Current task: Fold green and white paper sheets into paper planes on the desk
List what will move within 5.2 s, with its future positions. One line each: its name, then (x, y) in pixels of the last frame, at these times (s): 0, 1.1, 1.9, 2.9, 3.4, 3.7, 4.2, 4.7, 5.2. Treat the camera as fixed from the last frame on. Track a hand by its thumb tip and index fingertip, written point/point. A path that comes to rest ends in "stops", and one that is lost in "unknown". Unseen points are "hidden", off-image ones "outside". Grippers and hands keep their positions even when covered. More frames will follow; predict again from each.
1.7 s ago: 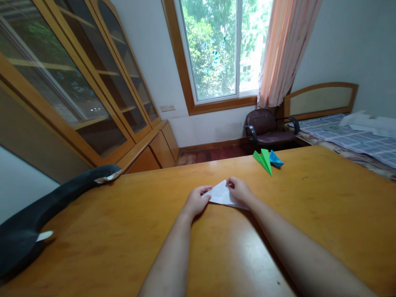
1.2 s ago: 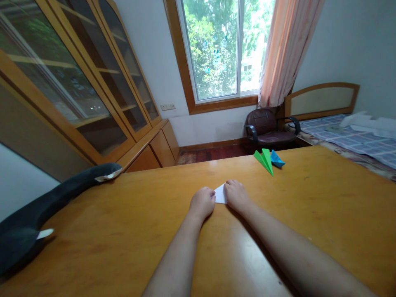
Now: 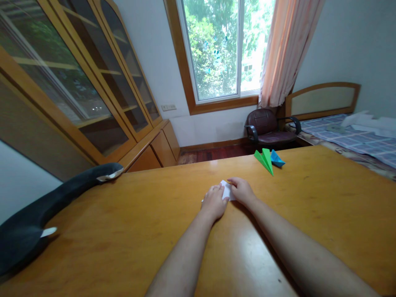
white folded paper: (226, 192) (225, 192) (220, 192) (228, 192) (227, 192) (229, 194) (228, 192) (228, 187) (224, 183)
left hand: (227, 197)/(224, 186) (228, 206)/(223, 189) (212, 190)/(208, 187) (230, 202)/(226, 189) (229, 202)/(226, 189) (232, 207)/(226, 190) (230, 204)/(225, 187) (223, 198)/(221, 188) (218, 192)/(216, 186)
right hand: (232, 186)/(226, 182) (228, 189)/(224, 186) (229, 189)/(224, 187) (250, 200)/(248, 199) (231, 187)/(230, 189) (232, 184)/(230, 183) (236, 192)/(229, 185) (239, 189)/(234, 181) (234, 192)/(231, 183)

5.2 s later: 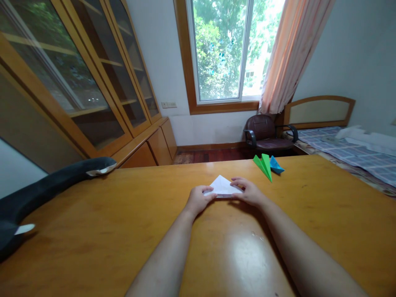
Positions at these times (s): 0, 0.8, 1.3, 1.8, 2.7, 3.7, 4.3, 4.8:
white folded paper: (222, 186) (220, 190) (225, 191) (226, 192) (228, 195) (224, 203) (217, 205) (217, 203)
left hand: (215, 195)/(213, 189) (219, 198)/(217, 191) (219, 197)/(217, 191) (219, 195)/(218, 192) (219, 194)/(220, 195) (209, 186)/(206, 187) (206, 183)/(202, 185) (205, 182)/(201, 181)
right hand: (232, 196)/(230, 186) (232, 197)/(225, 195) (241, 193)/(235, 189) (235, 182)/(233, 182) unknown

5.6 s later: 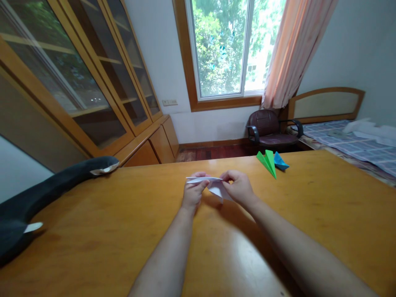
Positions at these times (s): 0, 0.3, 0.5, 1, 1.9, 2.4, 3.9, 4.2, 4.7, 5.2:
white folded paper: (215, 186) (213, 190) (214, 191) (210, 178) (213, 179) (220, 184) (224, 196) (222, 198) stops
left hand: (209, 180)/(204, 174) (208, 178)/(205, 178) (207, 177)/(204, 176) (210, 180)/(201, 173) (211, 183)/(203, 175) (211, 182)/(207, 179) (215, 185)/(212, 184) (213, 183)/(209, 182) stops
right hand: (221, 181)/(221, 183) (223, 185)/(221, 184) (224, 188)/(221, 180) (219, 186)/(216, 187) (223, 184)/(218, 185) (225, 181)/(226, 186) (234, 187)/(235, 186) (233, 192)/(229, 187) stops

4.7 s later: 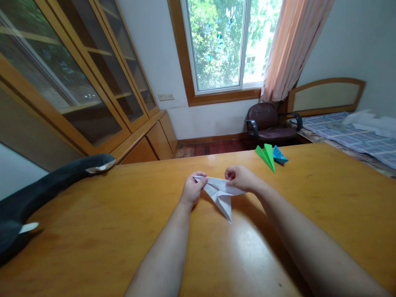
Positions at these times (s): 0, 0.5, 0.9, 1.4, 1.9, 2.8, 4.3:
left hand: (209, 178)/(205, 176) (208, 178)/(205, 176) (208, 178)/(205, 176) (207, 178)/(204, 175) (204, 173)/(199, 173) (208, 175)/(197, 163) (216, 181)/(212, 173)

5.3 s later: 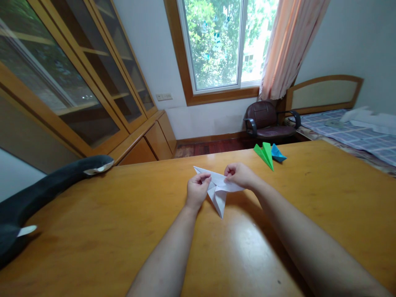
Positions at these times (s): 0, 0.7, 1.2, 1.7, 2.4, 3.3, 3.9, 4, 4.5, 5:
white folded paper: (217, 187) (219, 191) (224, 203) (221, 197) (214, 186) (217, 187) (211, 195) (211, 196) (217, 200) (219, 195)
left hand: (212, 178)/(211, 175) (206, 176)/(206, 175) (218, 191)/(222, 195) (211, 190)/(217, 188) (209, 192)/(210, 194) (213, 191)/(212, 192) (213, 187)/(213, 189) (214, 188)/(214, 189) (227, 193)/(218, 190) (213, 188)/(212, 183)
right hand: (227, 182)/(226, 179) (230, 184)/(227, 183) (229, 191)/(224, 190) (230, 187)/(219, 180) (221, 190)/(220, 193) unknown

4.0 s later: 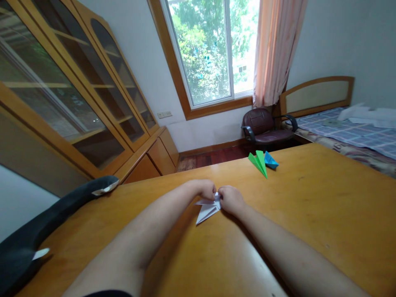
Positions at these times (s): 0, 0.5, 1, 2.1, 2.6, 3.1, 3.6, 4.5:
white folded paper: (209, 209) (215, 213) (215, 207) (219, 180) (213, 184) stops
left hand: (211, 200)/(211, 201) (223, 205)/(215, 202) (209, 201)/(209, 196) (219, 195)/(220, 194) (209, 193)/(207, 186) (210, 194)/(209, 184) (210, 193)/(208, 189) (211, 194)/(212, 193)
right hand: (220, 197)/(220, 199) (217, 195)/(218, 196) (217, 192)/(215, 190) (225, 186)/(232, 171) (222, 190)/(217, 184) (222, 191)/(218, 185) (220, 192)/(216, 189) (220, 192)/(216, 189)

